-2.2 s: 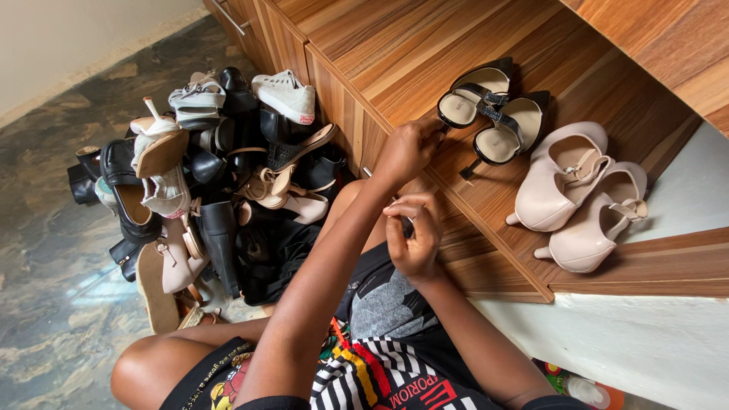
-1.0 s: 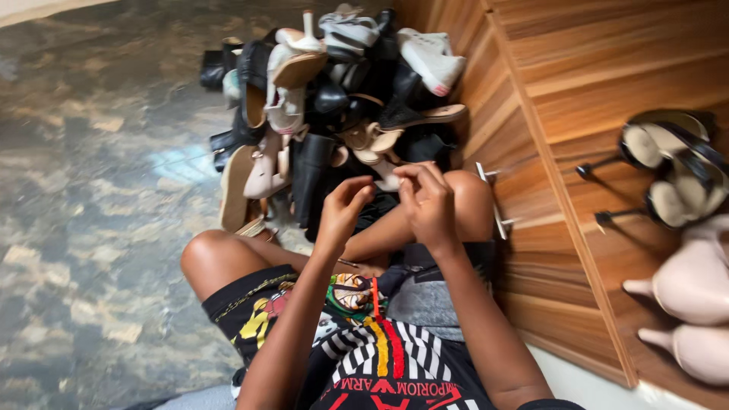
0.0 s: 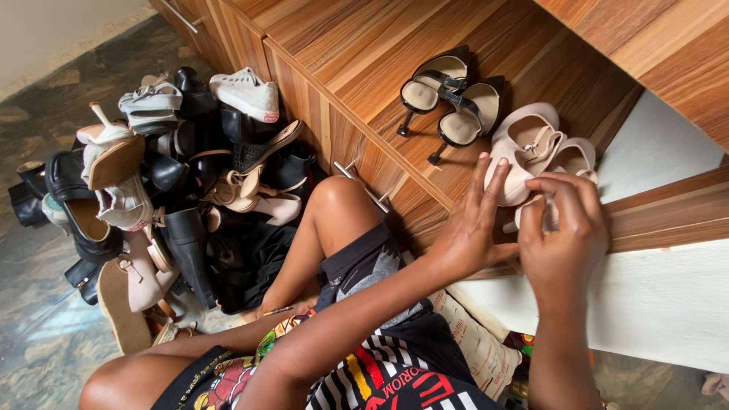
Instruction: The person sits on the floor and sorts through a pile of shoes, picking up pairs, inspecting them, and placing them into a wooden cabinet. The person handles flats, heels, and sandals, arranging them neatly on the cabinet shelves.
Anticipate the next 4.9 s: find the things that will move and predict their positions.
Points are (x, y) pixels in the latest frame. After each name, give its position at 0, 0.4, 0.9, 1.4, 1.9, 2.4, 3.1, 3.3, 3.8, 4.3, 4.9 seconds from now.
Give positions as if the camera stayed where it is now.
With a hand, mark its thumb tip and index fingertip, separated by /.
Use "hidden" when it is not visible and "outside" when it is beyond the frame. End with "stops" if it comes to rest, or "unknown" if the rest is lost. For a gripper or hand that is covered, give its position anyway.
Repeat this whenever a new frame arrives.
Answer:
black slingback heel: (433, 82) (433, 82) (433, 82) (433, 82) (433, 82) (437, 73) hidden hidden hidden (475, 19) hidden
black slingback heel: (468, 115) (468, 115) (468, 115) (468, 115) (468, 115) (472, 106) hidden hidden hidden (511, 50) hidden
pale pink high heel: (522, 148) (550, 116) (554, 121) (557, 107) (559, 90) (559, 90) (559, 90) (559, 90) (559, 90) (559, 90) hidden
pale pink high heel: (572, 165) (605, 132) (598, 139) (593, 125) (588, 109) (588, 109) (588, 109) (588, 109) (588, 109) (588, 109) hidden
left hand: (523, 250)/(500, 160) (527, 182)/(530, 121) (550, 138)/(541, 91) (548, 126)/(540, 123) (434, 124)/(439, 100) (440, 110)/(417, 68) (477, 56)/(465, 39) (478, 58)/(469, 41) (475, 50)/(458, 41) (391, 137)/(397, 119) (239, 277)/(243, 270)
right hand: (544, 200)/(533, 191) (567, 159)/(562, 150) (586, 144)/(633, 141) (604, 124)/(620, 135) (484, 138)/(524, 104) (435, 130)/(472, 92) (491, 69)/(511, 57) (486, 69)/(507, 55) (497, 69)/(519, 56) (413, 111)/(405, 101) (243, 240)/(240, 239)

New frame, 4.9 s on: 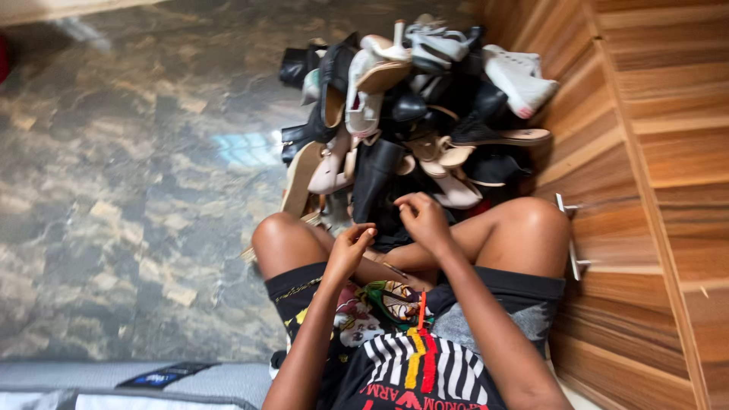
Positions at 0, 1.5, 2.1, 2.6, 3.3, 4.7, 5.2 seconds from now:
beige strappy flat sandal: (442, 157) (439, 159) (466, 189) (314, 225) (330, 220) (419, 212) (422, 200)
left hand: (373, 229)/(375, 224) (381, 234)/(383, 232) (395, 248)/(401, 243) (329, 235)/(342, 225) (328, 232)/(337, 234) (360, 237)/(367, 227) (398, 231)/(387, 220)
right hand: (405, 204)/(400, 202) (485, 133)/(481, 130) (546, 176)/(540, 174) (360, 272)/(352, 267) (363, 238)/(366, 220) (434, 190)/(438, 181) (434, 188)/(436, 174)

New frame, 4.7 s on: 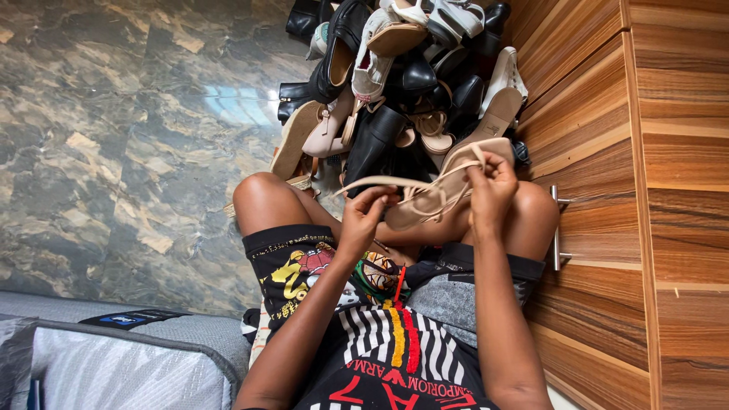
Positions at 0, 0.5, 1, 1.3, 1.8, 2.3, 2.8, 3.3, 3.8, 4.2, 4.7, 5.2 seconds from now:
beige strappy flat sandal: (449, 182) (457, 169) (460, 157) (453, 159) (439, 166) (434, 178) (408, 188) (398, 175) (360, 164) (347, 164) (362, 174) (368, 179)
black woven slide with tan sole: (492, 120) (492, 120) (492, 120) (492, 120) (492, 120) (492, 120) (492, 120) (492, 120) (492, 120) (484, 137) (475, 134) (472, 122)
left hand: (384, 196)/(393, 188) (429, 194)/(420, 181) (404, 224)/(407, 220) (397, 193)/(379, 193) (394, 211)/(390, 198) (399, 208)/(380, 178) (406, 210)/(402, 198) (394, 195)/(398, 189) (354, 179)/(364, 182) (340, 175)/(349, 181) (356, 182)/(361, 190) (363, 189)/(368, 194)
right hand: (469, 162)/(476, 154) (472, 158)/(477, 144) (480, 139)/(491, 127) (476, 142)/(486, 129) (456, 149)/(463, 133) (446, 154)/(449, 142) (411, 168)/(413, 148) (412, 182)/(416, 174) (414, 173)/(413, 170) (503, 127)/(506, 124) (479, 133)/(485, 140) (495, 125)/(493, 116)

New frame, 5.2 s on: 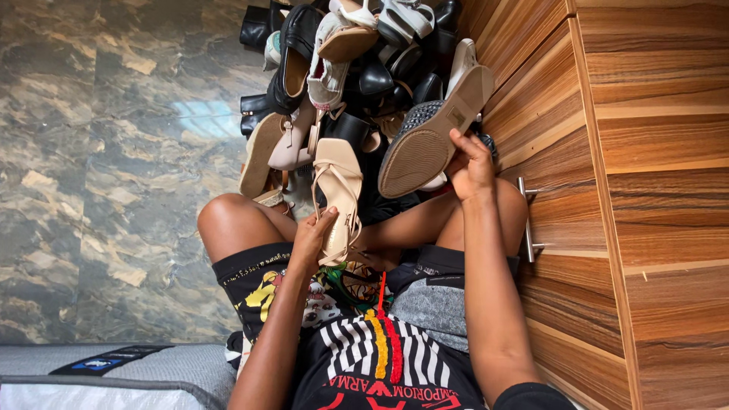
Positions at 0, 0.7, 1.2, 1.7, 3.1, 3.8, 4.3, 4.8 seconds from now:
beige strappy flat sandal: (337, 199) (311, 192) (312, 193) (297, 183) (322, 193) (329, 191) (331, 189) (255, 176)
black woven slide with tan sole: (433, 132) (409, 162) (361, 170) (369, 205) stops
black pointed pump: (427, 89) (427, 89) (427, 89) (427, 89) (462, 85) (497, 106) (488, 98) (470, 87)
left hand: (333, 210)/(340, 213) (314, 202)/(323, 205) (314, 206)/(324, 207) (298, 201)/(307, 199) (322, 206)/(328, 203) (330, 203)/(336, 201) (334, 205)/(340, 201) (256, 191)/(269, 187)
right hand: (457, 133)/(454, 123) (418, 169)/(424, 155) (368, 195)/(375, 176) (353, 225)/(356, 216) (432, 140)/(451, 129) (511, 152)/(521, 131) (496, 145)/(511, 112) (475, 130)/(486, 110)

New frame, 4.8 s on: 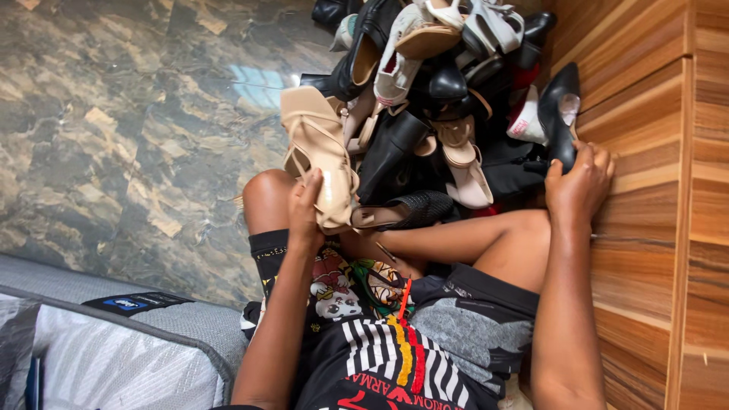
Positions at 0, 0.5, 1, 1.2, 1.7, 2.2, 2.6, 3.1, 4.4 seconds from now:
beige strappy flat sandal: (319, 157) (313, 160) (335, 166) (328, 164) (347, 162) (363, 164) (364, 174) (361, 180) (323, 159)
black pointed pump: (560, 114) (558, 130) stops
black pointed pump: (448, 84) (443, 91) (481, 78) (506, 66) (512, 61) (475, 71) stops
beige ankle-strap heel: (456, 141) (456, 141) (456, 141) (456, 141) (456, 141) (456, 141) (454, 145) (460, 121) (474, 109)
left hand: (317, 173)/(329, 171) (308, 174)/(321, 175) (330, 183)/(341, 186) (327, 180)/(337, 182) (345, 179)/(354, 182) (356, 180)/(367, 183) (359, 189)/(369, 192) (356, 195)/(365, 196) (319, 172)/(331, 177)
right hand: (554, 161)/(574, 144) (424, 101)/(462, 76) (471, 89)/(498, 74) (527, 79)/(532, 77) (550, 68)/(550, 74) (502, 126)/(488, 138) (441, 162)/(467, 153) (457, 130)/(478, 136) (477, 118)/(502, 116)

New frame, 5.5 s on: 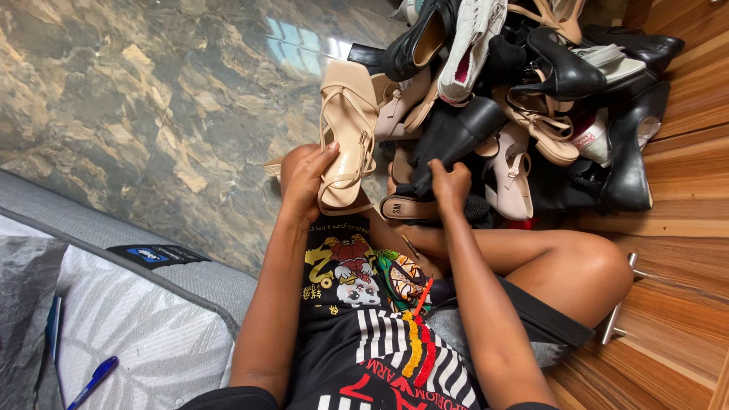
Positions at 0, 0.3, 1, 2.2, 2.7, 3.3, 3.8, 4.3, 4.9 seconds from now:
beige strappy flat sandal: (346, 134) (364, 147) (430, 113) (466, 60) (440, 118) (425, 189) (390, 193) (488, 208) (506, 172)
beige strappy flat sandal: (556, 16) (556, 16) (556, 16) outside (559, 4) (521, 213) (450, 216) (457, 231) (418, 150)
black pointed pump: (564, 66) (564, 66) (553, 54) (537, 80) stops
black block-heel ankle boot: (456, 139) (479, 134) stops
left hand: (332, 146)/(346, 148) (349, 157)/(364, 164) (427, 143)/(430, 137) (464, 82)/(468, 78) (445, 147)/(441, 128) (431, 217)/(418, 191) (427, 215)/(443, 208) (438, 220)/(451, 235) (403, 155)/(415, 159)
right hand: (431, 162)/(439, 175) (465, 157)/(467, 173) (544, 66)/(548, 65) (540, 25)/outside (569, 80)/(557, 70) (514, 272)/(499, 247) (466, 282)/(456, 263) (474, 227)/(469, 223) (507, 184)/(500, 182)

